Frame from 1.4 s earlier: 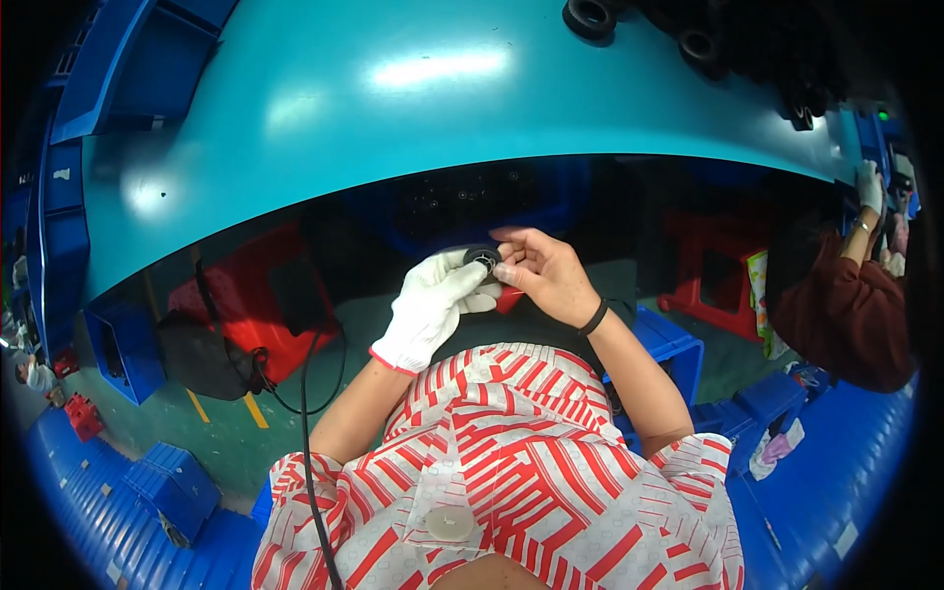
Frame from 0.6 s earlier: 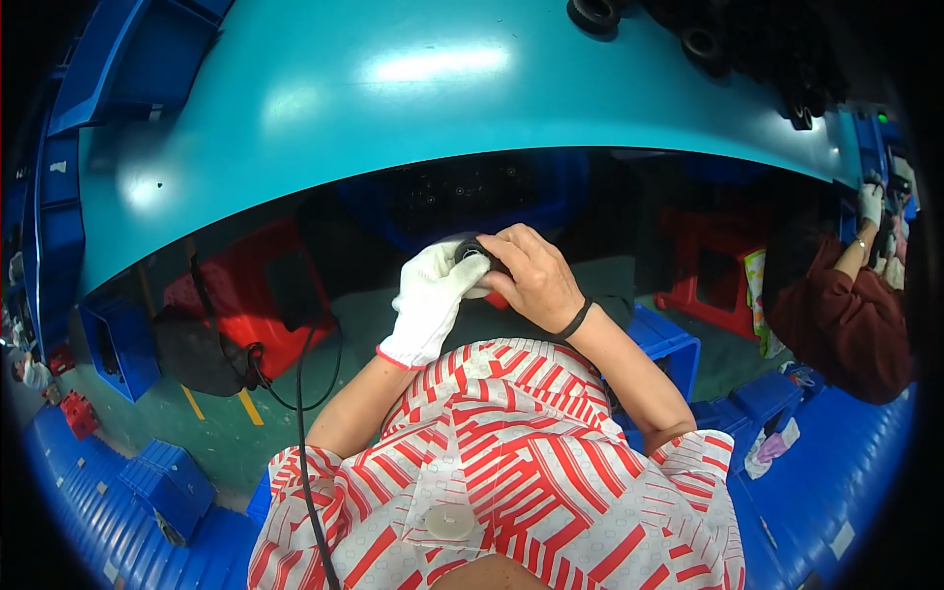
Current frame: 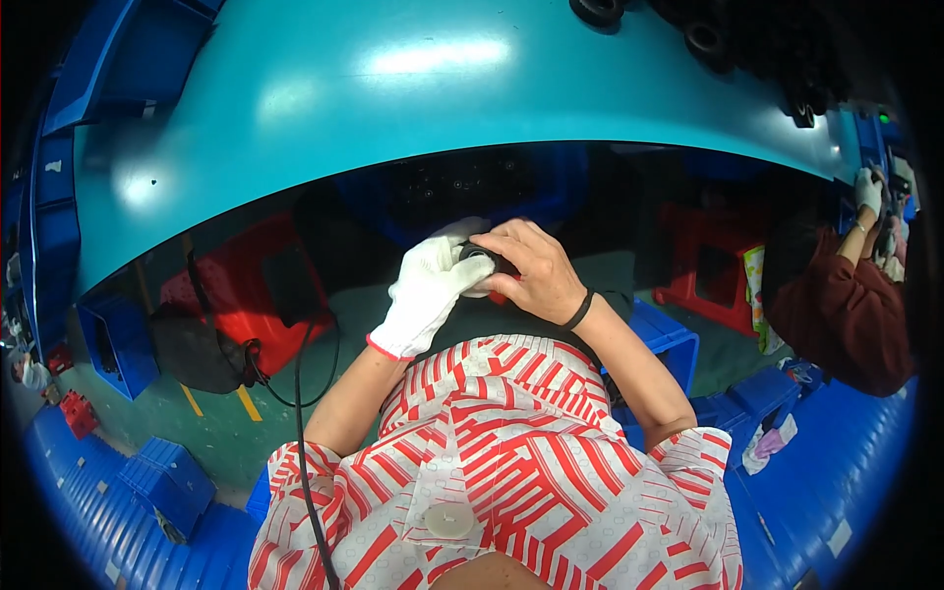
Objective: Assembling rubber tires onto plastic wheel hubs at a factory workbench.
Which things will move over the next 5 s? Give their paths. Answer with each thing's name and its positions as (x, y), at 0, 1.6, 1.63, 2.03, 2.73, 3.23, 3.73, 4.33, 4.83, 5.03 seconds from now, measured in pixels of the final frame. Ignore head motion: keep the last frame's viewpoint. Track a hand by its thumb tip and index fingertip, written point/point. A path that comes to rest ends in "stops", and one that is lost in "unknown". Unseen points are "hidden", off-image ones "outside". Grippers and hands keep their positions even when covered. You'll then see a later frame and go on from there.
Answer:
black tire with chrome hub: (478, 254) (485, 245) (486, 247) (488, 248) (483, 243) (482, 247) (395, 208) (264, 101) stops
black rubber tire: (597, 7) (597, 7) (597, 7) (597, 7) (597, 7) (597, 7) (597, 7) (585, 10) (537, 226) (512, 255)
left hand: (488, 263)/(487, 245) (472, 251)/(469, 227) (472, 252)/(468, 226) (475, 252)/(475, 224) (475, 256)/(466, 216) (481, 275)/(458, 210) (431, 239)/(443, 206) (454, 243)/(460, 211) (482, 242)/(474, 195) (516, 288)/(495, 212)
right hand: (488, 279)/(479, 238) (493, 264)/(490, 228) (494, 260)/(490, 228) (499, 247)/(492, 234) (501, 260)/(499, 238) (490, 277)/(494, 226) (428, 244)/(388, 162) (565, 29)/outside (580, 225)/(540, 226) (553, 253)/(514, 248)

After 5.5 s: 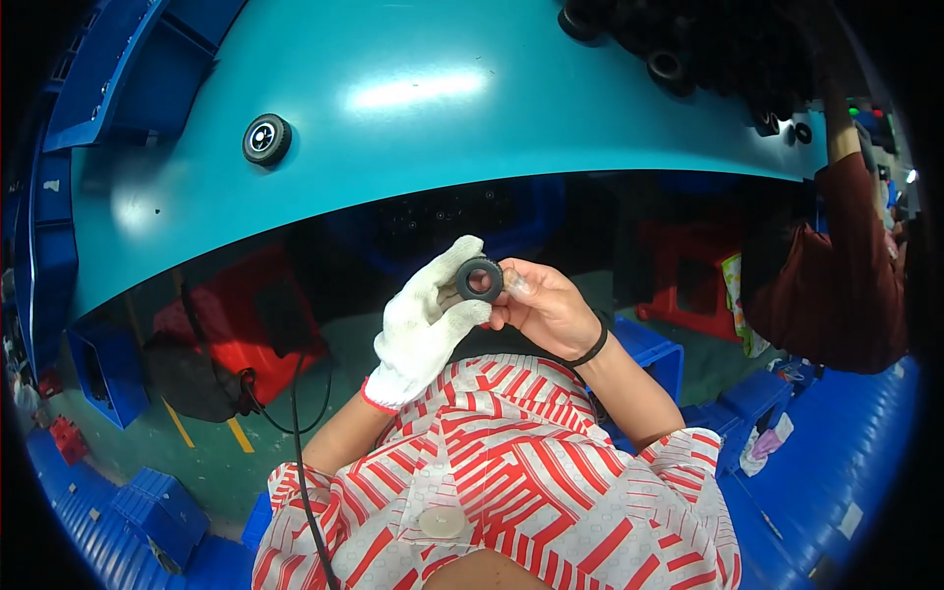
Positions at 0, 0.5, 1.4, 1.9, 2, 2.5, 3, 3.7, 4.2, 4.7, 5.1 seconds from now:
black rubber tire: (479, 280) (457, 266) (465, 253) (474, 269) (472, 268) (474, 278) (469, 274) (461, 262) (463, 269) (463, 261) (456, 271)
chrome wheel hub: hidden hidden (475, 258) (487, 276) (484, 275) (483, 286) (469, 279) (464, 267) stops
left hand: (486, 309)/(464, 244) (451, 280)/(455, 243) (457, 262)/(463, 231) (478, 287)/(465, 247) (477, 287)/(461, 246) (480, 298)/(462, 257) (471, 285)/(455, 258) (455, 263)/(462, 250) (467, 275)/(462, 265) (466, 272)/(468, 259) (468, 276)/(458, 260)
right hand: (517, 273)/(485, 278) (479, 260)/(490, 233) (489, 275)/(490, 247) (494, 295)/(505, 278) (493, 292)/(504, 275) (491, 309)/(482, 256) (486, 286)/(482, 259) (476, 281)/(479, 251) (481, 280)/(474, 252) (480, 283)/(475, 245) (471, 293)/(469, 257)

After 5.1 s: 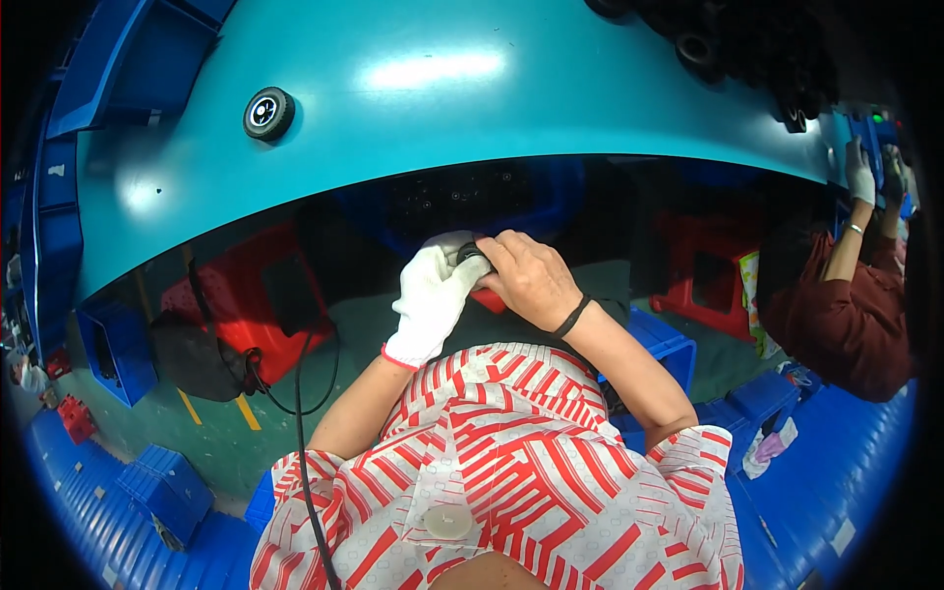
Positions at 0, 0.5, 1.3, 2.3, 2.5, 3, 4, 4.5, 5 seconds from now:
black rubber tire: (470, 254) (478, 256) (478, 248) (481, 258) (486, 255) (488, 260) hidden hidden hidden
black rubber tire: (609, 4) (609, 4) (609, 4) (609, 4) (609, 4) (609, 4) (573, 9) (500, 263) (495, 263)
left hand: (483, 260)/(473, 243) (482, 260)/(484, 242) (475, 247)/(482, 228) (479, 258)/(483, 236) (478, 252)/(482, 234) (463, 247)/(474, 239) (453, 238)/(461, 231) (508, 300)/(487, 229) (498, 292)/(478, 231)
right hand: (485, 278)/(484, 240) (496, 274)/(480, 232) (495, 274)/(481, 231) (487, 285)/(480, 239) (484, 281)/(486, 235) (485, 285)/(488, 234) (582, 45)/(589, 25) (537, 256)/(500, 257) (514, 274)/(503, 259)

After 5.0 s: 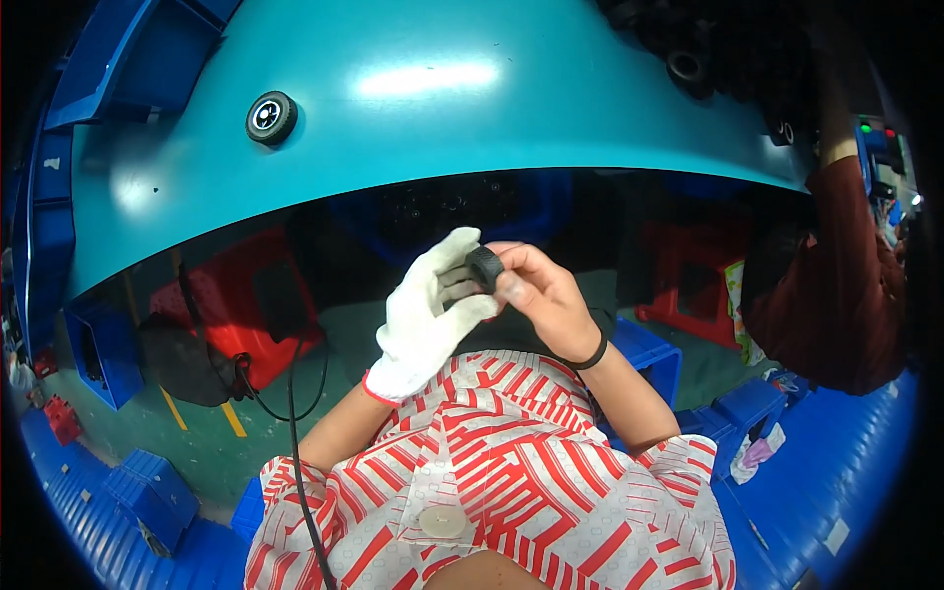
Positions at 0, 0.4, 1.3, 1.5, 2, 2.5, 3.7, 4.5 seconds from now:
black rubber tire: (484, 268) (468, 253) (442, 238) (467, 252) (479, 288) (485, 288) (467, 266) (472, 258)
chrome wheel hub: hidden hidden (448, 154) (481, 262) (486, 284) (490, 301) hidden (474, 264)
left hand: (486, 297)/(467, 237) (454, 266)/(456, 226) (423, 251)/(437, 223) (456, 268)/(461, 231) (495, 304)/(482, 268) (500, 314)/(483, 274) (477, 274)/(465, 249) (481, 267)/(477, 249)
right hand: (502, 279)/(492, 265) (472, 282)/(482, 233) (463, 167)/(455, 121) (490, 278)/(491, 246) (492, 313)/(496, 292) (505, 306)/(505, 279) (483, 282)/(485, 257) (488, 271)/(487, 248)

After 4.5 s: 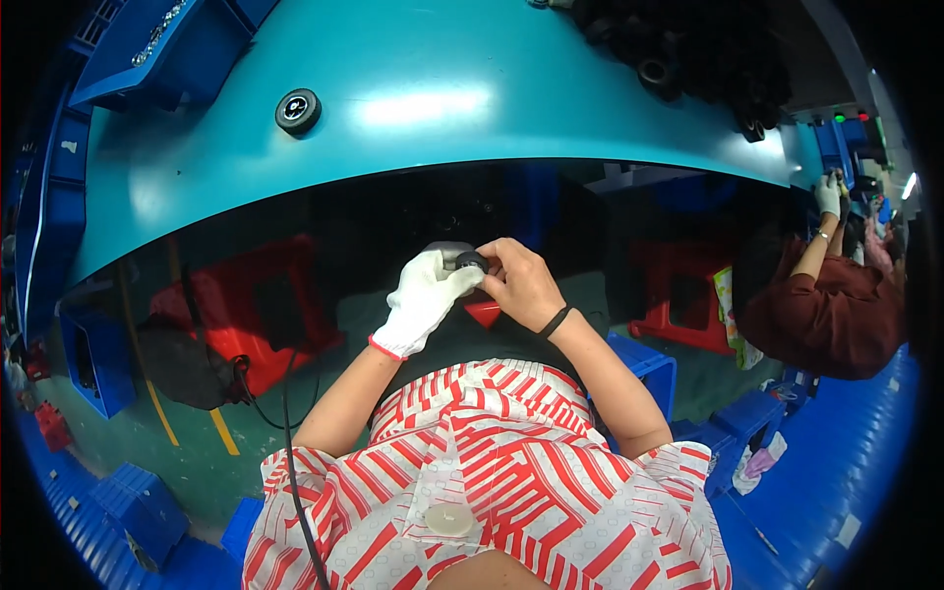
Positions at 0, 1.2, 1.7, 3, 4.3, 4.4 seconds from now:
chrome wheel hub: (472, 268) hidden hidden (459, 251) (469, 265) (469, 266)
left hand: (480, 271)/(475, 255) (470, 273)/(469, 255) (458, 257)/(454, 245) (466, 249)/(462, 233) (477, 266)/(465, 233) (478, 266)/(465, 234)
right hand: (485, 275)/(485, 254) (478, 288)/(473, 254) (466, 274)/(467, 247) (468, 267)/(469, 226) (476, 282)/(472, 243) (476, 279)/(472, 242)

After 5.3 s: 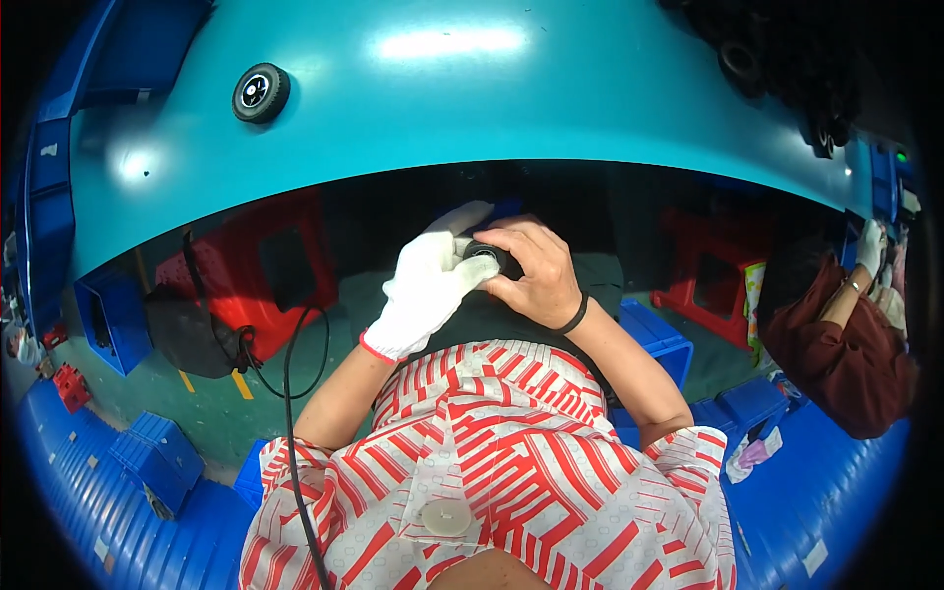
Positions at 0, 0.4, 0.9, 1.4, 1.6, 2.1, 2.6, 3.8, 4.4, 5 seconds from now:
chrome wheel hub: (484, 260) (495, 258) (488, 258) (495, 254) (491, 258) (494, 240) (497, 253) hidden hidden hidden
black rubber tire: (737, 60) (737, 60) (737, 60) (737, 60) (737, 60) (737, 60) (737, 60) (647, 116) (503, 263) (499, 256)
left hand: (490, 260)/(474, 219) (501, 270)/(488, 265) (494, 269)/(485, 229) (470, 247)/(485, 231) (475, 251)/(482, 218) (477, 254)/(479, 215) (487, 270)/(483, 222) (498, 244)/(496, 205) (481, 260)/(524, 220) (468, 251)/(501, 218)
right hand: (485, 276)/(485, 235) (484, 284)/(484, 238) (482, 280)/(484, 238) (489, 292)/(487, 228) (488, 295)/(483, 231) (508, 260)/(504, 245) (497, 281)/(504, 230) (631, 154)/(676, 95) (504, 296)/(519, 233) (502, 286)/(515, 227)

